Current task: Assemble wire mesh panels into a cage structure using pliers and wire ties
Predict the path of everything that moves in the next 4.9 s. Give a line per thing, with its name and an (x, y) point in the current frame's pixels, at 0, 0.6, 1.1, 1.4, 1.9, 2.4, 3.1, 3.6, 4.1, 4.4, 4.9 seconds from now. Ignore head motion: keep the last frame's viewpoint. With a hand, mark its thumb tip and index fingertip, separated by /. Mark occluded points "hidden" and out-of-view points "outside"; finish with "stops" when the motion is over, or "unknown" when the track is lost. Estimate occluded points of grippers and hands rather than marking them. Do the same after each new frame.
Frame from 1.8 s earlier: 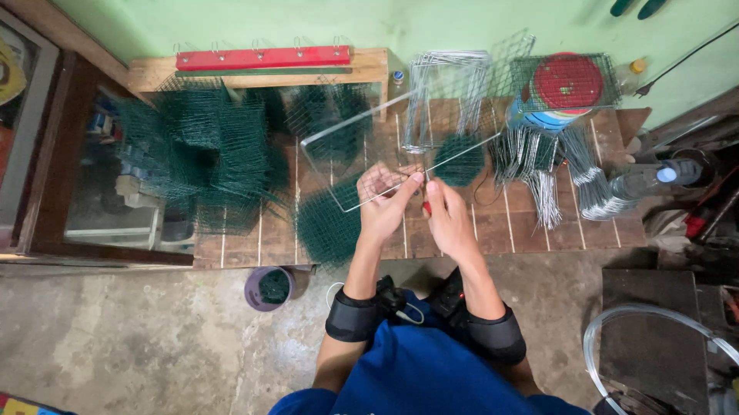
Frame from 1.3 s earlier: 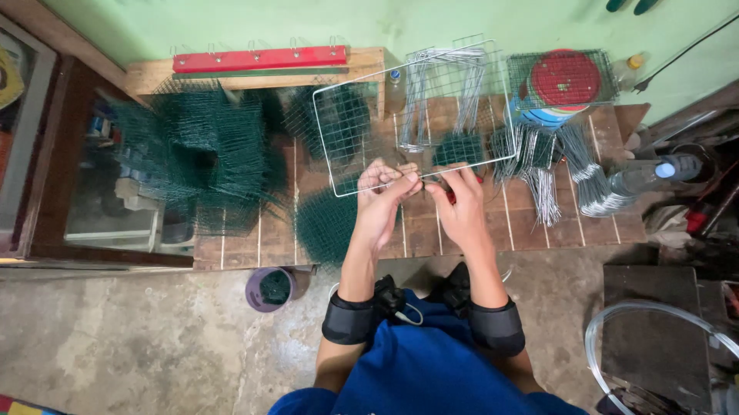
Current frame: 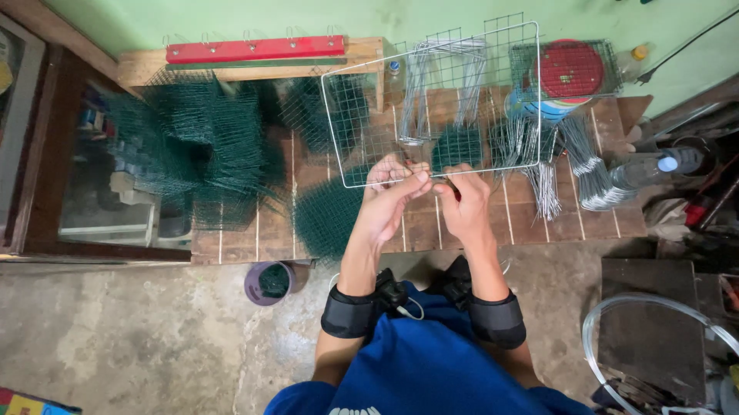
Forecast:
green wire mesh panel with silver rectangular frame: (434, 110) (424, 105) (423, 103) (423, 102) (428, 106) (415, 100) (422, 104) (419, 99) (421, 96) (410, 103) (398, 108)
red-handled pliers: (447, 186) (445, 186) (440, 187) (438, 186) (441, 189) (452, 191) (497, 178) (495, 178) (496, 186) (489, 187) (483, 188)
left hand: (419, 176)/(402, 178) (422, 176)/(401, 178) (422, 174)/(402, 178) (421, 173)/(403, 177) (426, 176)/(407, 179) (415, 168)/(398, 173) (420, 171)/(394, 163) (408, 164)/(389, 151) (445, 191)/(425, 196) (442, 183)/(442, 149) (439, 188)/(432, 144)
right hand: (434, 182)/(442, 173) (436, 181)/(435, 173) (433, 182)/(429, 180) (434, 182)/(424, 174) (438, 181)/(429, 177) (431, 187)/(445, 184) (495, 166)/(483, 172) (488, 167)/(475, 169) (493, 170)/(482, 172) (481, 172)/(469, 173) (472, 174)/(465, 179)

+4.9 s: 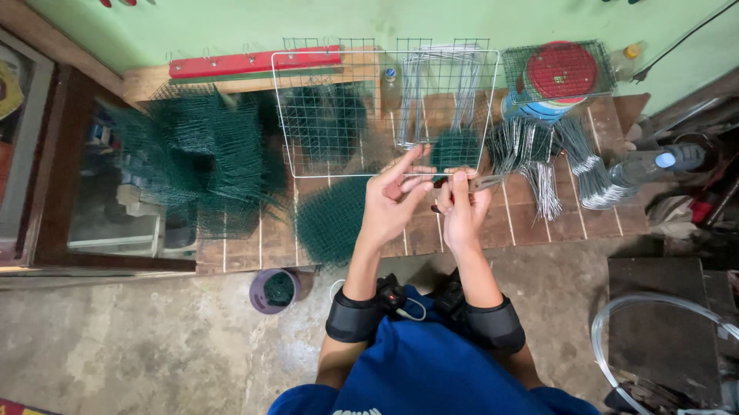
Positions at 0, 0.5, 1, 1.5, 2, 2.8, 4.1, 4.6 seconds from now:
green wire mesh panel with silver rectangular frame: (386, 112) (382, 111) (379, 114) (354, 115) (353, 115) (373, 153) (392, 112) (384, 114)
red-handled pliers: (471, 187) (466, 190) (464, 194) (422, 185) (422, 183) (428, 200) (450, 190) (448, 189)
left hand: (428, 188)/(420, 145) (427, 185)/(412, 145) (423, 174)/(413, 148) (404, 168)/(391, 138) (408, 169)/(408, 153) (416, 171)/(420, 156) (426, 176)/(424, 148) (428, 178)/(424, 152)
right hand: (461, 173)/(454, 179) (457, 174)/(449, 180) (452, 175)/(447, 190) (426, 181)/(418, 173) (427, 179)/(417, 179) (433, 178)/(420, 194) (440, 183)/(441, 169) (440, 180)/(438, 165)

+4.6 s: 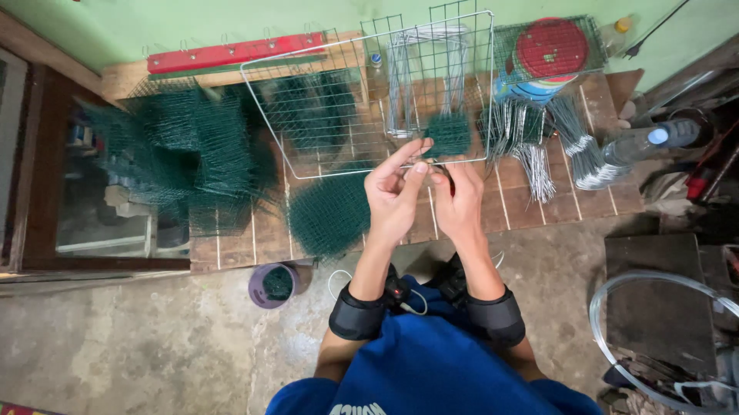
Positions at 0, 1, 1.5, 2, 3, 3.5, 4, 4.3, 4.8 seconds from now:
green wire mesh panel with silver rectangular frame: (376, 101) (389, 102) (389, 105) (373, 117) (375, 109) (370, 118) (366, 102) (368, 101) (368, 107)
left hand: (424, 166)/(419, 140) (418, 171)/(419, 149) (415, 175)/(418, 157) (414, 174)/(416, 160) (417, 172)/(420, 153) (421, 171)/(422, 154) (414, 164)/(411, 140) (416, 167)/(414, 142) (420, 169)/(417, 146)
right hand: (437, 168)/(434, 152) (432, 177)/(436, 170) (430, 184)/(431, 170) (426, 181)/(426, 172) (433, 175)/(433, 167) (434, 175)/(430, 168) (427, 173)/(423, 162) (428, 176)/(425, 167) (436, 170)/(434, 165)

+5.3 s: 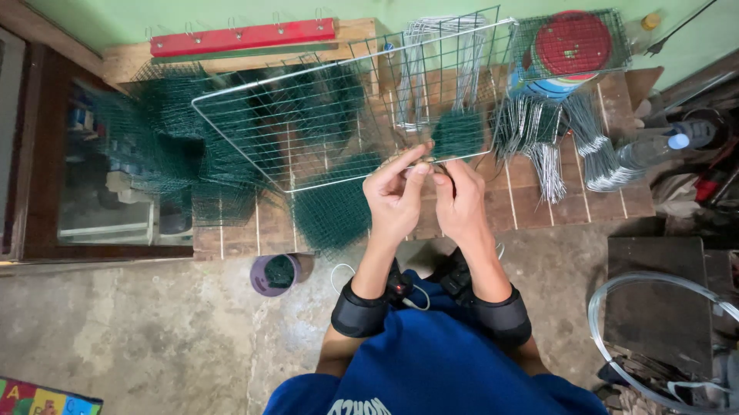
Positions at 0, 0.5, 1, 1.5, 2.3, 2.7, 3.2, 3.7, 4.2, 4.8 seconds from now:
green wire mesh panel with silver rectangular frame: (369, 112) (362, 110) (364, 114) (357, 119) (443, 92) (512, 76) (555, 73) (556, 73) (553, 78) (563, 74)
red-handled pliers: (447, 179) (443, 179) (439, 181) (458, 184) (524, 162) (585, 151) (616, 148) (623, 150) (622, 150) (536, 170)
left hand: (425, 167)/(422, 147) (419, 168)/(415, 146) (421, 166)/(420, 148) (411, 161)/(411, 142) (425, 156)/(403, 124) (457, 145)/(445, 120) (492, 146)/(482, 116) (486, 144)/(477, 117) (489, 158)/(487, 128) (487, 152)/(487, 127)
right hand: (437, 171)/(435, 163) (432, 172)/(429, 160) (434, 174)/(424, 158) (437, 174)/(451, 183) (517, 148)/(509, 155) (582, 138)/(574, 140) (611, 135)/(599, 135) (614, 136)/(603, 137) (640, 133)/(612, 133) (502, 161)/(514, 161)

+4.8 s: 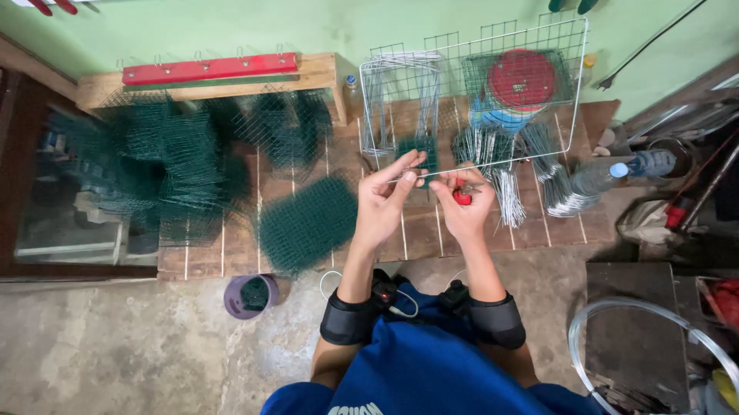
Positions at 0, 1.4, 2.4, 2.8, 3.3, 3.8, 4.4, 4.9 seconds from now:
green wire mesh panel with silver rectangular frame: (473, 104) (472, 97) (465, 106) (472, 112) (480, 117) (522, 146) (502, 124) (509, 125)
red-handled pliers: (464, 191) (457, 188) (440, 193) (441, 193) (450, 195) (457, 200) stops
left hand: (412, 174)/(414, 151) (422, 182)/(417, 155) (416, 180)/(410, 156) (417, 180)/(415, 158) (420, 186)/(417, 159) (425, 196)/(428, 168) stops
right hand: (433, 183)/(444, 183) (437, 181)/(437, 180) (437, 187)/(436, 183) (437, 188)/(435, 186) (440, 192)/(444, 183) (446, 203)/(449, 186) stops

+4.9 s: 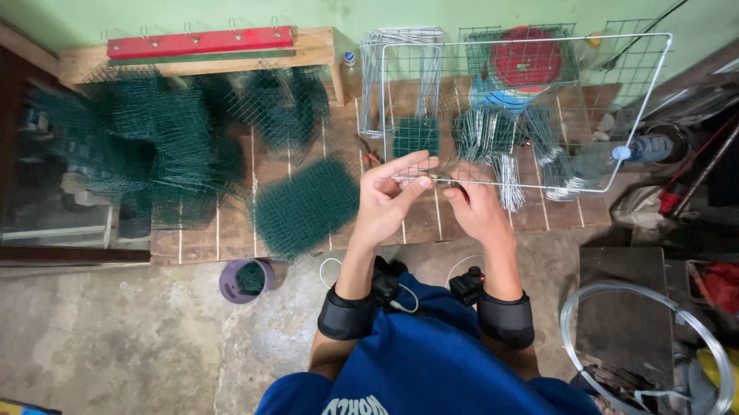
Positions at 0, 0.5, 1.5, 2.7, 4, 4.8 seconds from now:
green wire mesh panel with silver rectangular frame: (514, 111) (515, 100) (466, 82) (451, 100) (447, 114) (430, 121)
red-handled pliers: (455, 188) (456, 187) (468, 187) (536, 175) (542, 180) (532, 180)
left hand: (426, 181)/(426, 152) (429, 179)/(428, 153) (411, 166)/(402, 140) (394, 160)/(348, 119) (347, 147)/(353, 131) (332, 149)/(341, 136)
right hand: (444, 189)/(451, 176) (447, 184)/(449, 187) (444, 183)/(461, 178) (533, 157)/(524, 154) (532, 167)/(531, 161) (528, 168)/(517, 162)

